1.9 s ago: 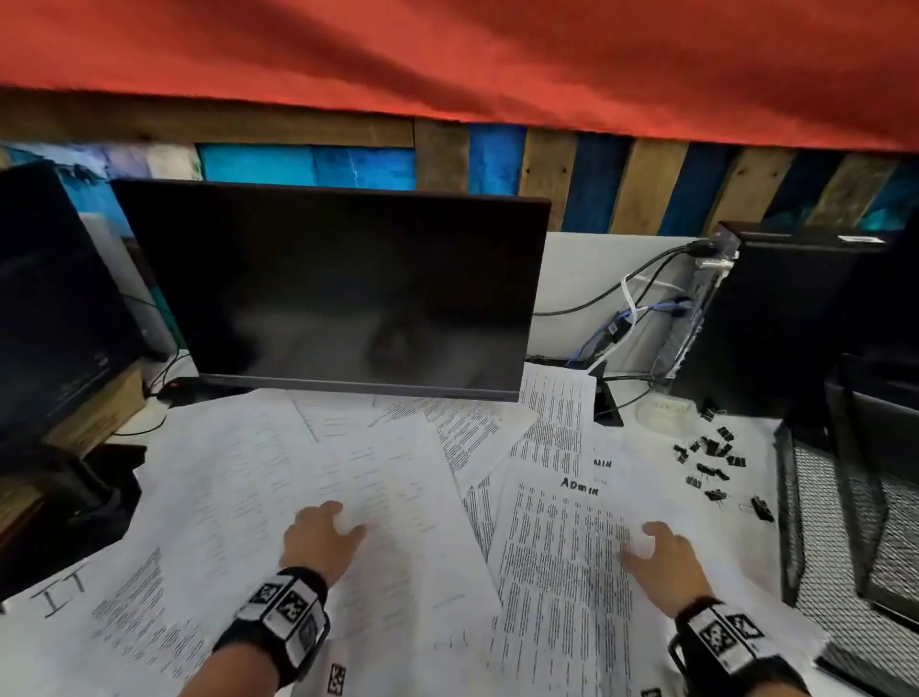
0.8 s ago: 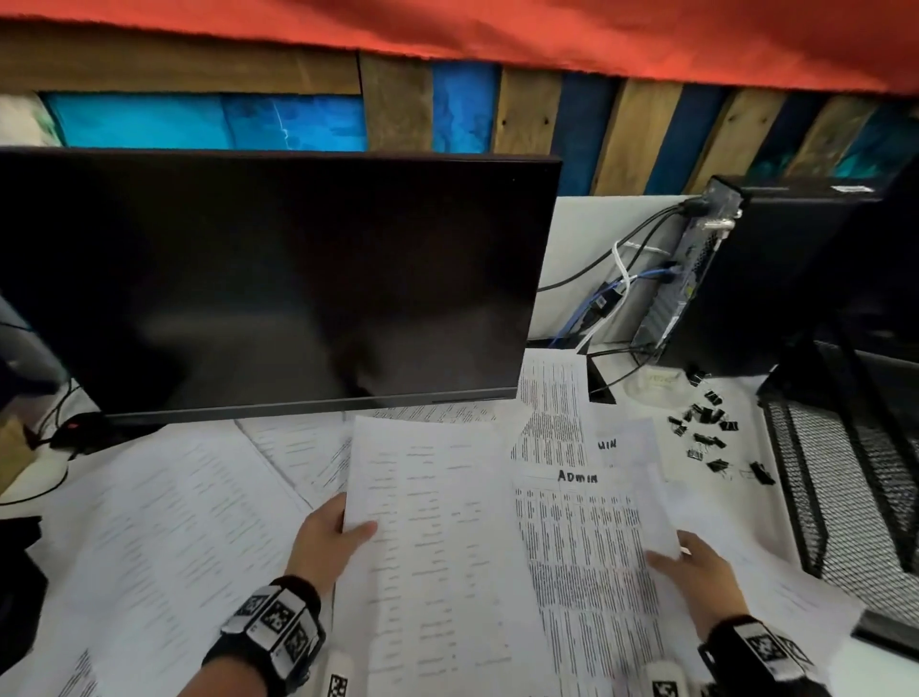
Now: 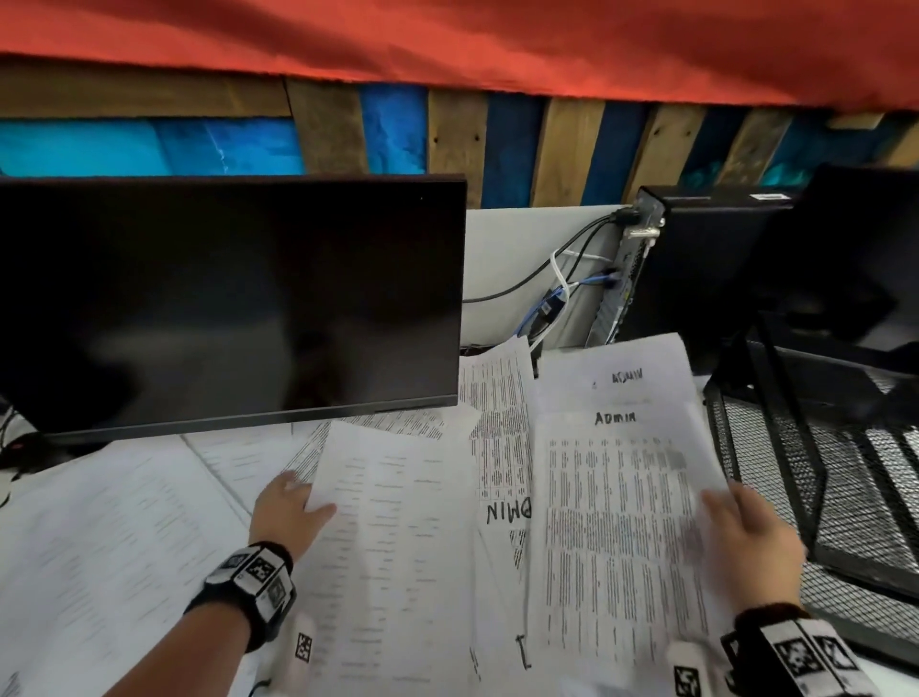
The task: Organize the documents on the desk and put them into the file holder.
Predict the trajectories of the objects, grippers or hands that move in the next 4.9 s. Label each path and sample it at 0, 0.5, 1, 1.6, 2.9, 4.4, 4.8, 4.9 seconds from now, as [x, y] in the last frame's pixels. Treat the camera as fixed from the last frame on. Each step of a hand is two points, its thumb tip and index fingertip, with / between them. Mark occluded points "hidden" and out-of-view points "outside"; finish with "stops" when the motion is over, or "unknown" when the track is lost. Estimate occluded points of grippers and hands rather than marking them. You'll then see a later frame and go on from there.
paper stack headed ADMIN: [620, 525] [648, 446] [495, 566] [480, 564] [468, 584] [458, 489] [458, 495] [462, 505]
sheet with faint printed columns: [391, 553] [399, 551] [372, 525] hidden hidden hidden hidden hidden
left hand: [336, 508]/[315, 498] [343, 489]/[330, 487] [367, 489]/[358, 497] [418, 517]/[415, 503] [406, 554]/[397, 537] [381, 426]/[377, 407] [374, 456]/[362, 421] [402, 474]/[384, 434]
right hand: [711, 491]/[702, 487] [760, 423]/[751, 418] [568, 547]/[570, 539] [542, 554]/[545, 537] [550, 552]/[533, 547] [535, 455]/[538, 430] [564, 469]/[539, 435] [617, 440]/[561, 433]

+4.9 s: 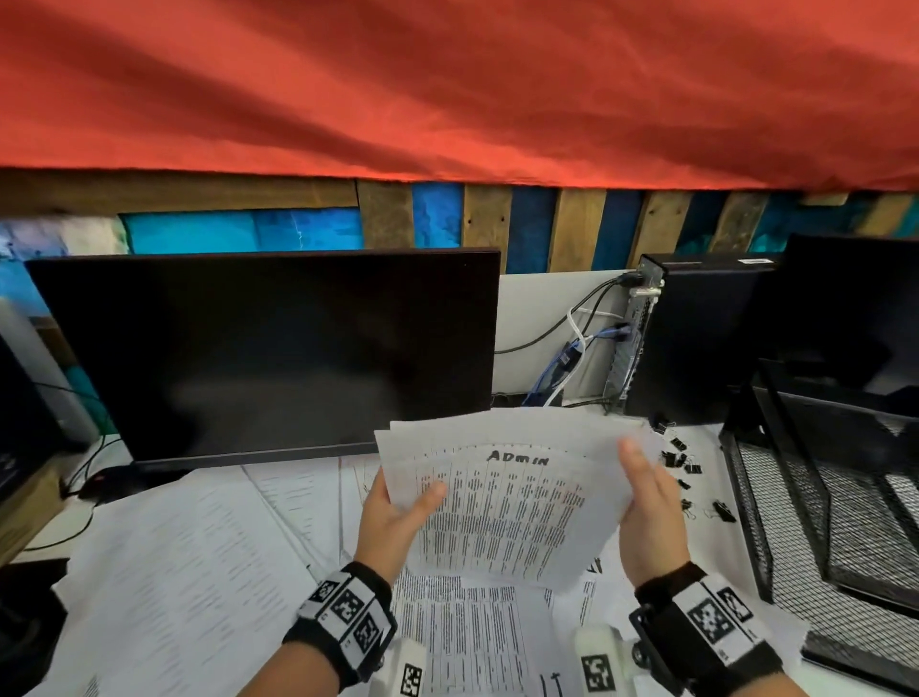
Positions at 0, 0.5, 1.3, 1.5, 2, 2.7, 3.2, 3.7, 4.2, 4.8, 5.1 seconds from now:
paper stack headed ADMIN: [505, 503] [507, 491] [505, 491] [510, 503] [515, 488] [545, 459] [501, 487] [513, 474] [639, 479] [761, 495] [821, 504]
sheet with dense printed table: hidden hidden [514, 405] [501, 395] [411, 379] [334, 590] [313, 580] stops
left hand: [451, 483]/[434, 454] [456, 476]/[450, 459] [448, 372]/[447, 360] [413, 345]/[414, 332] [324, 338]/[327, 322] [240, 556]/[215, 546] [430, 507]/[426, 456] [450, 498]/[453, 477] [547, 594]/[541, 556] unknown
right hand: [629, 438]/[585, 445] [604, 403]/[586, 411] [546, 501]/[558, 478] [558, 495]/[571, 480] [560, 491]/[560, 490] [594, 458]/[593, 437] [541, 497]/[546, 483] [549, 537]/[550, 538] [715, 547]/[710, 548] unknown

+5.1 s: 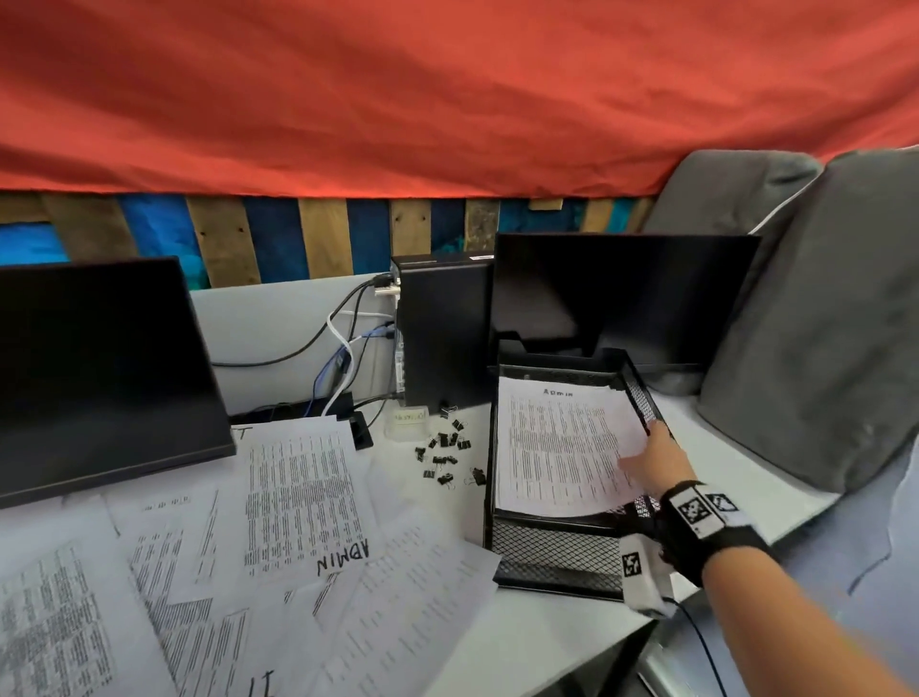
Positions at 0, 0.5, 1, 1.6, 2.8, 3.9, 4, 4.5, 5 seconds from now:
paper stack headed ADMIN: [511, 454] [588, 450] stops
paper stack with faint top sheet: [302, 503] [302, 503] [302, 503] [282, 524] [274, 565] [326, 546] [310, 587] [310, 592] [282, 481]

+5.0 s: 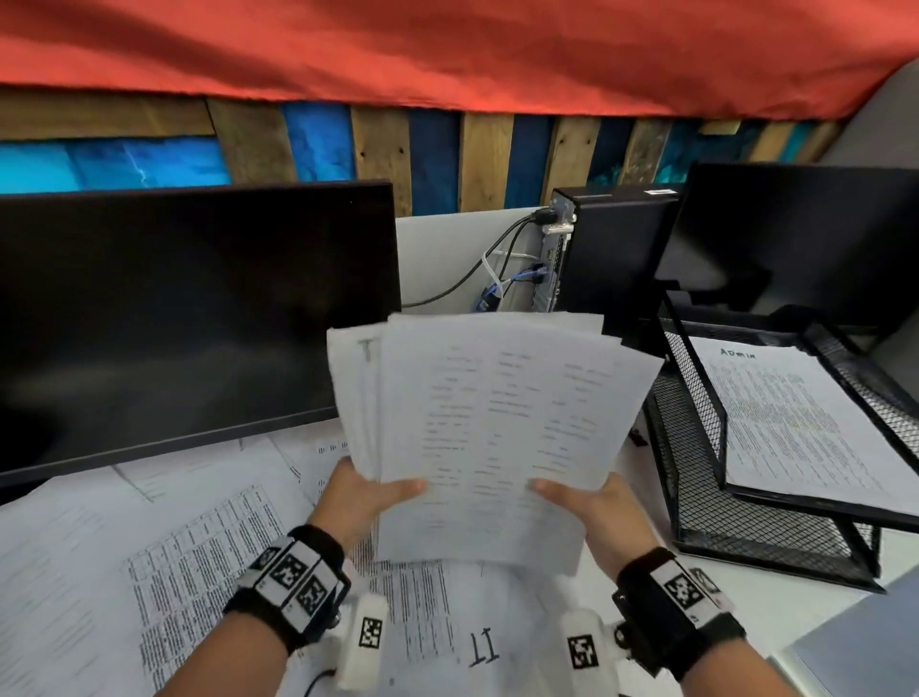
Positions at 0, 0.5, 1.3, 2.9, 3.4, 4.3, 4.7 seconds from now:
paper stack with faint top sheet: [495, 438] [487, 459] [493, 449] hidden hidden [754, 418] [754, 418]
table sheet marked IT: [416, 596] [416, 596] [416, 596] [416, 596] [416, 596] [416, 596] [386, 567]
right hand: [534, 486]/[534, 459] [540, 448]/[546, 433] [506, 495]/[519, 477] unknown

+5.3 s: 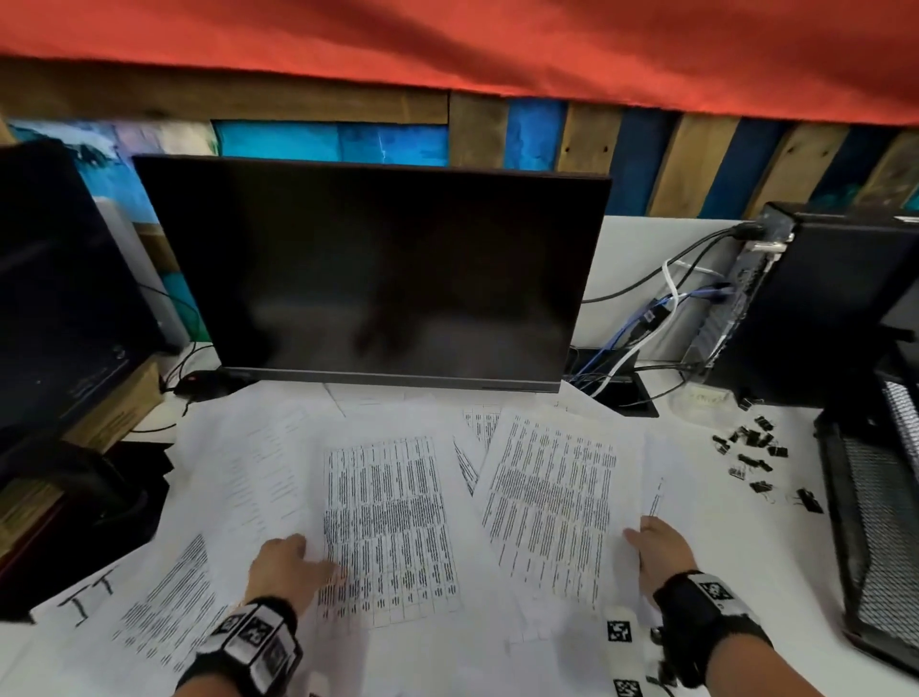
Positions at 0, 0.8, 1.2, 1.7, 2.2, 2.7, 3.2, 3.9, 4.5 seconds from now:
sheet with dense printed table: [388, 525] [442, 542] [486, 556] [530, 529] [508, 537] [543, 495] [497, 506] [507, 508] [514, 516]
table sheet marked IT: [553, 506] [557, 501] [574, 466] [569, 457] stops
left hand: [335, 566]/[311, 570] [393, 525]/[390, 530] [366, 551]/[375, 521] [362, 558]/[317, 512] [414, 536]/[413, 545] [378, 539]/[331, 482] [395, 517]/[411, 451] [423, 498]/[396, 470] [405, 500]/[425, 440]
right hand: [631, 537]/[631, 544] [643, 538]/[641, 530] [562, 542]/[575, 544] [605, 526]/[607, 519] [587, 532]/[597, 532] [623, 495]/[625, 492] [574, 504]/[578, 497] [588, 505]/[591, 498] [598, 511]/[595, 510]

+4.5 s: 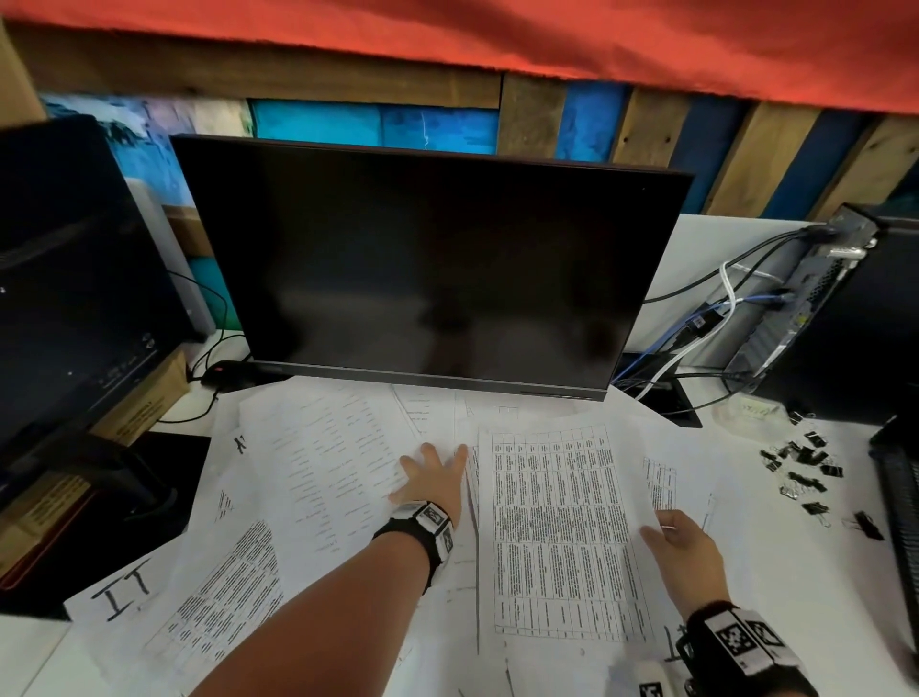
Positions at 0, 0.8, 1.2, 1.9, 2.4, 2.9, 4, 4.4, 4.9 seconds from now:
sheet with dense printed table: [560, 532] [533, 538] [535, 511] [535, 511] hidden hidden hidden hidden hidden
bundle of IT and HR papers: [333, 471] [328, 489] [327, 518] [356, 497] [531, 527] [535, 558] [542, 643] hidden [667, 655]
left hand: [439, 506]/[460, 443] [423, 488]/[415, 485] [411, 497]/[405, 502] [317, 518]/[314, 518] [359, 520]/[320, 498] [413, 543]/[381, 523] [427, 573]/[428, 542] [431, 470]/[421, 423] [454, 435]/[444, 410]
right hand: [647, 530]/[644, 528] [602, 533]/[615, 494] [471, 526]/[473, 519] [434, 527]/[428, 514] [603, 565]/[604, 551] [605, 544]/[624, 558] [592, 593]/[578, 570] [598, 452]/[603, 395] [571, 475]/[570, 436]

